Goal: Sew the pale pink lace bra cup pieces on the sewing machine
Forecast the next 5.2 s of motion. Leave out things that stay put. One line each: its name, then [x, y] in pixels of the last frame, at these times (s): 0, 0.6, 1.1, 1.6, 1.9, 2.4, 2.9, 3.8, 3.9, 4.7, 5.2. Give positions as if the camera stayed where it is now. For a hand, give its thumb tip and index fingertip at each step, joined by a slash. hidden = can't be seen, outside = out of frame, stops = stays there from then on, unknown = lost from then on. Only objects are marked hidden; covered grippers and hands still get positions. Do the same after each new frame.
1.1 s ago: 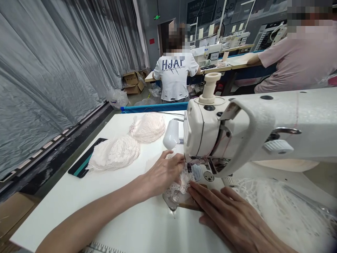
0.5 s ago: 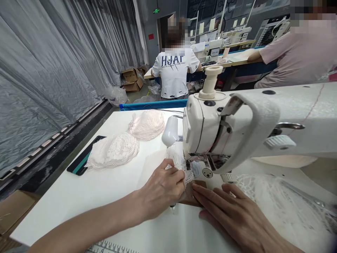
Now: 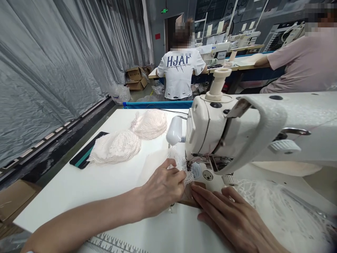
pale pink lace bra cup piece: [171, 165] [165, 156] [148, 180] [123, 236] hidden hidden [132, 248] [161, 185] [161, 187] [162, 180] [156, 182]
left hand: [177, 181]/[178, 190] [179, 169]/[176, 175] [142, 201]/[141, 196] outside unknown
right hand: [203, 207]/[194, 196] [199, 207]/[189, 187] outside/[165, 222] outside unknown

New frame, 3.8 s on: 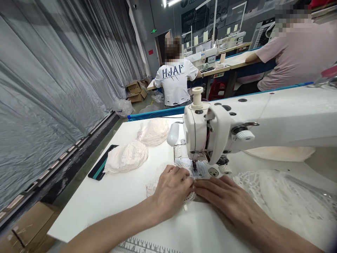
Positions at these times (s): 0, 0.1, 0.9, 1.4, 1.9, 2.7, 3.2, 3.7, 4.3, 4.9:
pale pink lace bra cup piece: [171, 186] [172, 188] [172, 182] [167, 185] [166, 184] [172, 167] [170, 162] [171, 163] [169, 157] [168, 202]
left hand: [192, 184]/[194, 183] [193, 188]/[193, 184] [191, 188]/[196, 184] [193, 197]/[196, 199] [193, 190]/[192, 180] [193, 176]/[194, 175] [190, 174]/[194, 175] [192, 179]/[196, 181] [187, 170]/[192, 172] [185, 240]/[193, 223]
right hand: [211, 193]/[195, 192] [214, 189]/[198, 187] [215, 196]/[203, 198] [205, 185]/[190, 173] [220, 188]/[197, 177] [218, 191]/[199, 186] [217, 191]/[199, 185] [216, 196]/[201, 194] [217, 190]/[198, 184] [268, 234]/[265, 207]

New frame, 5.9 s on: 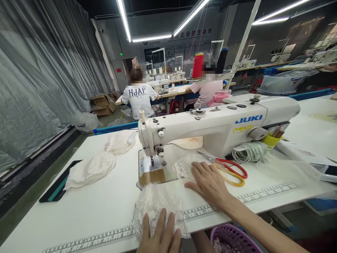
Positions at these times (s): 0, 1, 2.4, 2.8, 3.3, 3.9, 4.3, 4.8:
pale pink lace bra cup piece: hidden [147, 188] outside outside outside outside outside outside
right hand: [191, 173]/[195, 172] [180, 177]/[179, 171] outside/[178, 244] outside outside outside outside [157, 244]/[160, 233]

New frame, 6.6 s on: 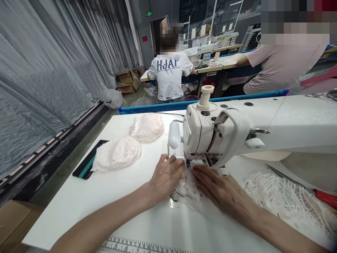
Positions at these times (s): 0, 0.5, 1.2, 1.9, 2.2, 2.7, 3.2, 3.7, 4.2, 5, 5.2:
pale pink lace bra cup piece: [189, 186] [194, 179] [191, 177] [189, 175] [190, 175] [188, 167] [182, 155] [185, 162] [183, 157] [163, 201] [165, 197]
left hand: [183, 171]/[183, 171] [200, 208]/[190, 195] [178, 183]/[184, 189] [184, 190]/[186, 197] [185, 192]/[189, 193] [185, 187]/[190, 186] [188, 180]/[190, 172] [180, 180]/[184, 184] [181, 175]/[182, 177] [160, 235]/[165, 237] [166, 219]/[180, 218]
right hand: [202, 178]/[193, 173] [202, 229]/[194, 191] [205, 192]/[196, 193] [208, 201]/[195, 199] [208, 199]/[194, 196] [200, 208]/[194, 181] [198, 196]/[193, 168] [201, 208]/[197, 186] [200, 199]/[195, 178] [211, 212]/[194, 210] [211, 216]/[193, 214]

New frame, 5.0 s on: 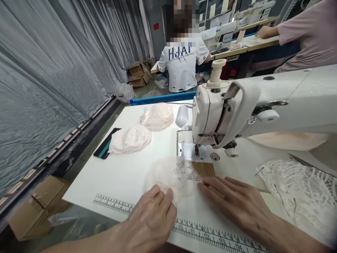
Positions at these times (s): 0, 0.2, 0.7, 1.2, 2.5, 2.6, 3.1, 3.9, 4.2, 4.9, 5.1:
pale pink lace bra cup piece: [171, 179] [173, 175] [171, 188] [172, 188] [170, 172] [172, 162] [178, 152] [173, 146] [172, 144] [170, 140] [166, 152]
left hand: [167, 206]/[172, 209] [173, 193]/[186, 194] [189, 169]/[189, 165] [189, 166]/[188, 160] [188, 165]/[187, 170] [189, 159]/[188, 164] [192, 151]/[192, 155] [190, 163]/[194, 168] [189, 161]/[192, 167] [161, 151]/[163, 152] [164, 169]/[166, 173]
right hand: [218, 190]/[201, 189] [218, 192]/[199, 191] [217, 186]/[201, 185] [214, 182]/[200, 181] [211, 182]/[198, 175] [208, 180]/[200, 171] [206, 180]/[202, 163] [209, 180]/[201, 168] [209, 178]/[201, 166] [193, 180]/[187, 169] [173, 179]/[170, 173]

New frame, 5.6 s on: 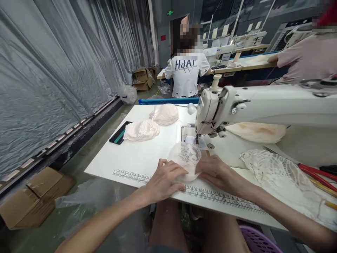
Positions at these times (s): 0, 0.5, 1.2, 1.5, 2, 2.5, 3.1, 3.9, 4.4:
pale pink lace bra cup piece: [185, 160] [195, 246] outside outside outside outside outside outside outside
left hand: [187, 187]/[187, 180] [202, 244]/[199, 225] outside outside outside outside outside outside outside
right hand: [197, 175]/[196, 178] [209, 227]/[215, 229] outside outside outside outside outside outside outside

